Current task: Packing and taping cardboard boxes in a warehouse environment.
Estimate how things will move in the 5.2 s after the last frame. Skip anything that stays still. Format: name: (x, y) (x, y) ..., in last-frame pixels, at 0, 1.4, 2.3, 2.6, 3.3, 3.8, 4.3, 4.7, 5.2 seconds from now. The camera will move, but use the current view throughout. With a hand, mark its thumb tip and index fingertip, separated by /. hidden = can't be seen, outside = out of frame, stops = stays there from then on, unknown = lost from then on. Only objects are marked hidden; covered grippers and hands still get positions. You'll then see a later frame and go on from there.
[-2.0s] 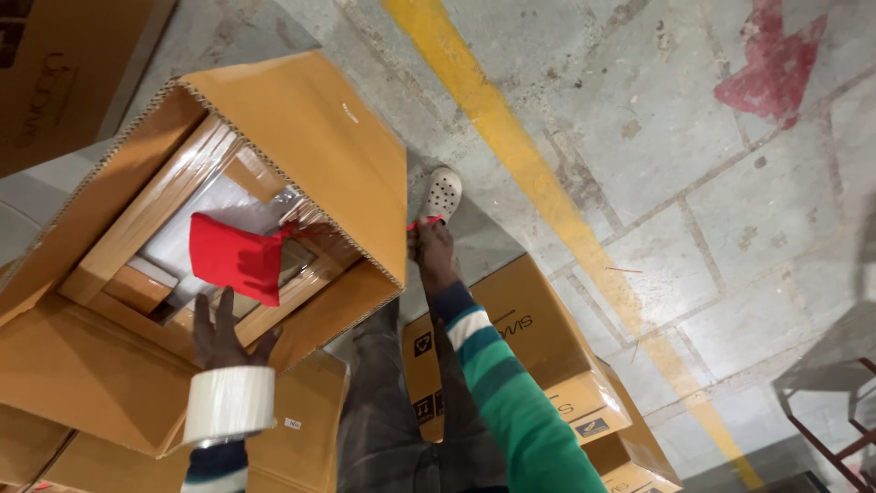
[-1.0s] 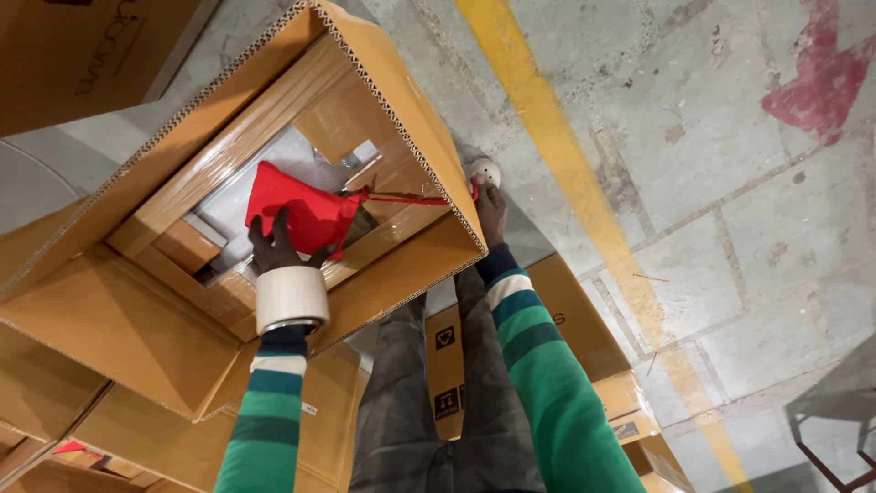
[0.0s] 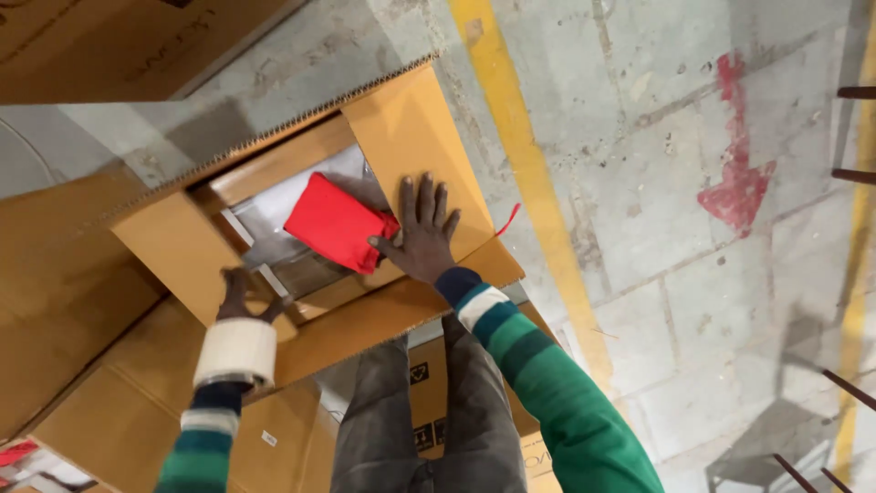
brown Swoon cardboard box: (322, 226) (324, 197) (332, 195) (314, 190) (326, 203) (373, 191) (390, 184) (381, 179) (376, 194)
roll of clear packing tape: (237, 353) (188, 314) (206, 242) (275, 277) (297, 290) (250, 342) (287, 326) (287, 333) (271, 341)
left hand: (268, 350)/(211, 289) (256, 275)/(211, 240) (246, 173)/(240, 128) (351, 250)/(278, 174) (368, 262)/(311, 188) (295, 270)/(230, 226) (300, 276)/(244, 231) (297, 283)/(240, 241) (293, 285)/(245, 241)
right hand: (375, 237)/(410, 175) (356, 216)/(396, 156) (364, 213)/(389, 165) (386, 196)/(393, 183) outside (314, 35)/outside (60, 196)/(63, 176) (91, 135)/(104, 125) (263, 179)/(231, 126)

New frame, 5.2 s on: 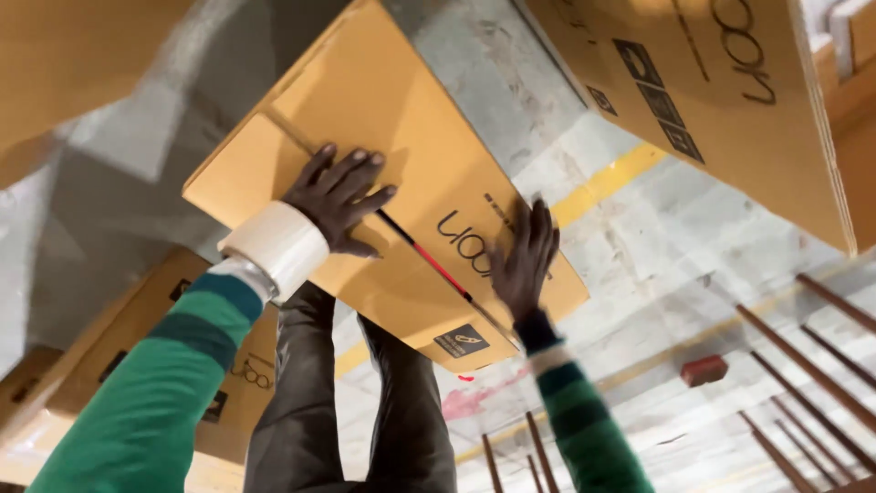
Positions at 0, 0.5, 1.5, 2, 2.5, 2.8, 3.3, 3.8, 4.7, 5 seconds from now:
brown Swoon cardboard box: (383, 205) (414, 201) (436, 199) (442, 212) (422, 212) (408, 227) (370, 213) (421, 210) (460, 238) (437, 249)
roll of clear packing tape: (276, 249) (391, 326) (412, 319) (420, 326) (299, 252) (291, 267) (290, 263) (289, 252) (310, 185) (291, 193)
left hand: (371, 264)/(391, 193) (457, 323)/(476, 267) (481, 326)/(493, 274) (479, 317)/(502, 282) (404, 246)/(422, 190) (395, 254)/(413, 204) (381, 241)/(396, 196) (381, 228)/(399, 197) (375, 238)/(408, 197) (367, 238)/(397, 202)
right hand: (487, 240)/(521, 204) (499, 291)/(524, 269) (625, 240)/(637, 206) (516, 286)/(534, 263) (526, 264)/(550, 240) outside (423, 30)/outside (417, 221)/(436, 205) (377, 341)/(392, 354) (354, 304)/(371, 334)

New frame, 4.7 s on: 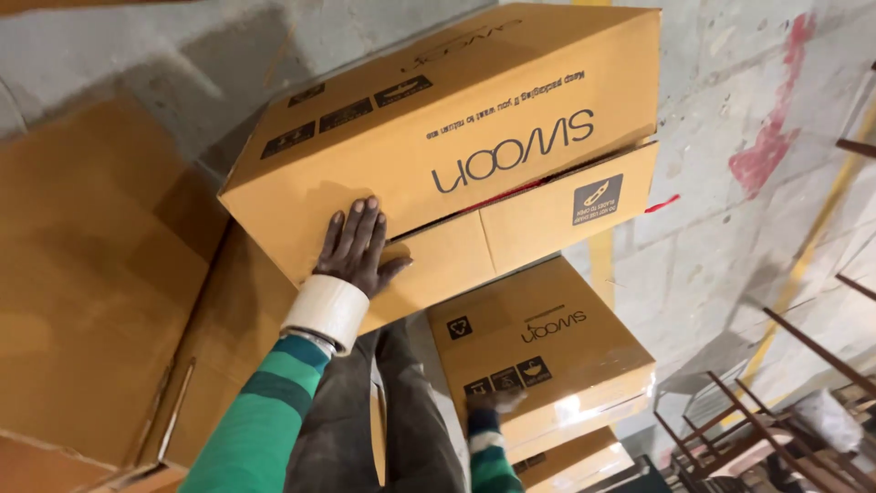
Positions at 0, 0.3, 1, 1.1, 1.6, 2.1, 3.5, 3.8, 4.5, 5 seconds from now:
brown Swoon cardboard box: (452, 171) (462, 193) (470, 195) (446, 198) (517, 217) (500, 226) (516, 203) (550, 203) (570, 203) (523, 224)
roll of clear packing tape: (326, 312) (327, 329) (378, 321) (381, 322) (429, 305) (447, 307) (496, 288) (502, 293) (498, 286) (458, 318)
left hand: (407, 264)/(378, 219) (406, 268)/(383, 228) (429, 254)/(410, 212) (440, 246)/(410, 199) (463, 255)/(480, 219) (493, 284)/(500, 255) (538, 252)/(534, 213) (540, 252)/(541, 212) (537, 251)/(541, 207) (506, 267)/(485, 220)
right hand: (507, 308)/(535, 295) (470, 297)/(511, 293) (465, 248)/(519, 224) (447, 246)/(490, 217) (492, 301)/(527, 261) (571, 317)/(578, 311) (662, 206)/(695, 167) (681, 137)/(662, 110) (626, 195)/(646, 165) (589, 191)/(605, 165)

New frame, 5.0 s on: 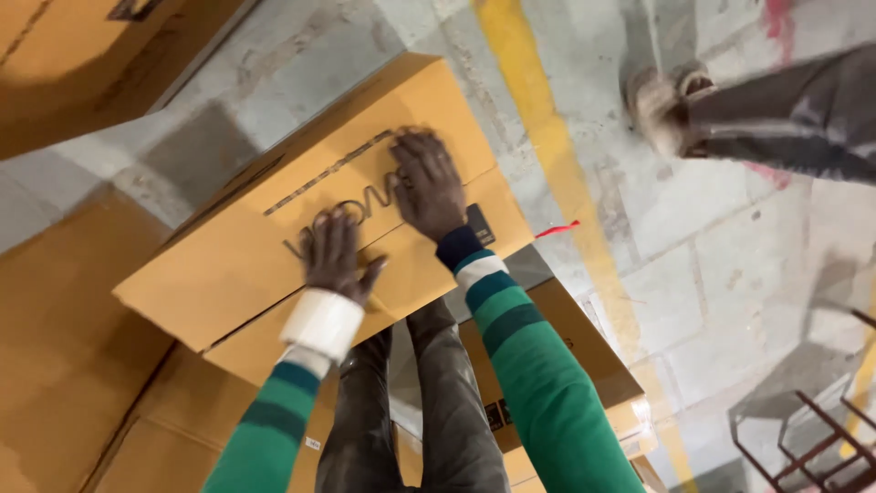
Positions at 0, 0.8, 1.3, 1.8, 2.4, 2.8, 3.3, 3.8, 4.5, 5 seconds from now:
brown Swoon cardboard box: (335, 226) (343, 215) (344, 197) (343, 192) (323, 179) stops
roll of clear packing tape: (323, 323) (197, 394) (205, 381) (164, 361) (329, 214) (306, 227) (303, 229) (314, 244) (306, 241) (301, 230)
left hand: (381, 265)/(347, 224) (249, 326)/(228, 305) (238, 317)/(234, 294) (207, 285)/(207, 275) (344, 231)/(351, 208) (282, 223)/(271, 202) (287, 209)/(282, 187) (310, 231)/(304, 221) (278, 134)/(279, 139) (290, 117)/(291, 127)
right hand: (395, 176)/(395, 147) (392, 169)/(394, 145) (389, 164)/(393, 139) (397, 164)/(399, 142) (318, 263)/(342, 205) (306, 270)/(318, 200) (308, 273)/(310, 201) (310, 235)/(313, 216) (291, 261)/(308, 193) (284, 249)/(299, 197)

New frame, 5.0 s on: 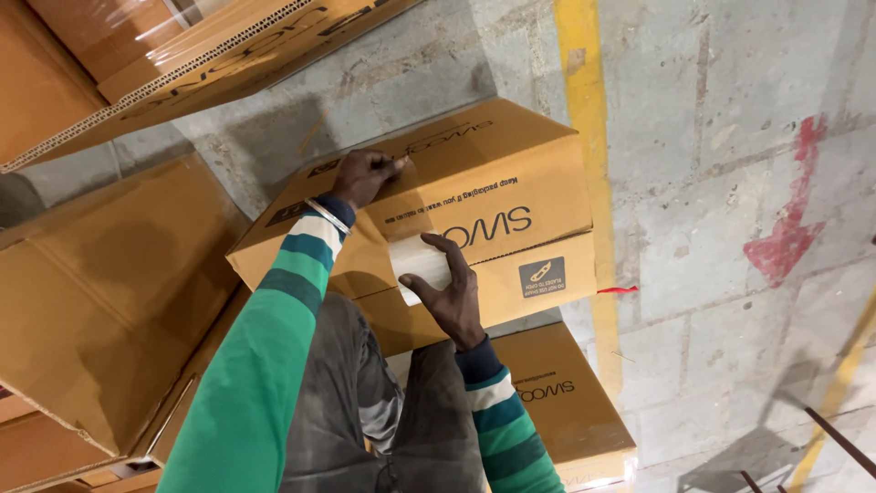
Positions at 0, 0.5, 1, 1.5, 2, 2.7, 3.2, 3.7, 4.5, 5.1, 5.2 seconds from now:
roll of clear packing tape: (420, 267) (418, 262) (413, 268) (414, 253) (406, 231) (475, 326) (486, 319) (483, 307) (470, 290) (485, 279) (488, 296)
left hand: (405, 165)/(397, 172) (403, 169)/(382, 145) (410, 178)/(409, 166) (408, 163)/(409, 158) (390, 272)/(377, 240) (419, 261)/(400, 226) (425, 260)/(404, 226) (424, 256)/(404, 222) (469, 262)/(475, 238) (464, 244)/(456, 244) (465, 247)/(456, 247)
right hand: (402, 280)/(425, 239) (401, 277)/(430, 234) (426, 297)/(431, 265) (423, 284)/(433, 249) (415, 259)/(434, 225) (467, 325)/(477, 300) (479, 311)/(492, 305) (482, 302)/(485, 300) (467, 267)/(483, 244) (463, 275)/(469, 266) (485, 289)/(484, 282)

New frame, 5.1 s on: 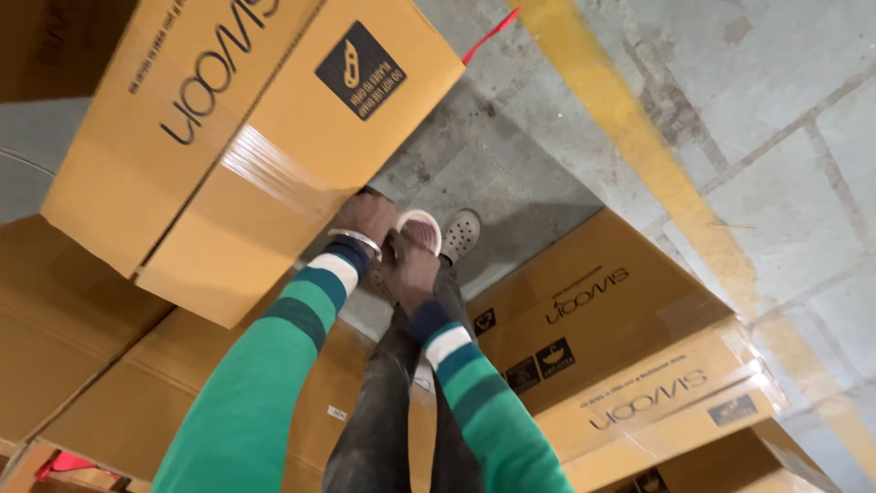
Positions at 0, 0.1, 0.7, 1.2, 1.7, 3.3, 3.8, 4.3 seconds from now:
roll of clear packing tape: (418, 236) (417, 253) (360, 228) (274, 360) (182, 402) (186, 383) (385, 136) (397, 98)
left hand: (383, 207)/(378, 211) (377, 209)/(373, 214) (296, 244)/(281, 215) (262, 347)/(248, 326) (202, 384)/(216, 371) (160, 362)/(202, 352) unknown
right hand: (385, 242)/(392, 229) (406, 247)/(407, 239) (374, 220)/(377, 196) (254, 342)/(247, 332) (180, 417)/(174, 400) (192, 408)/(178, 360) (408, 167)/(360, 118) (407, 133)/(376, 109)

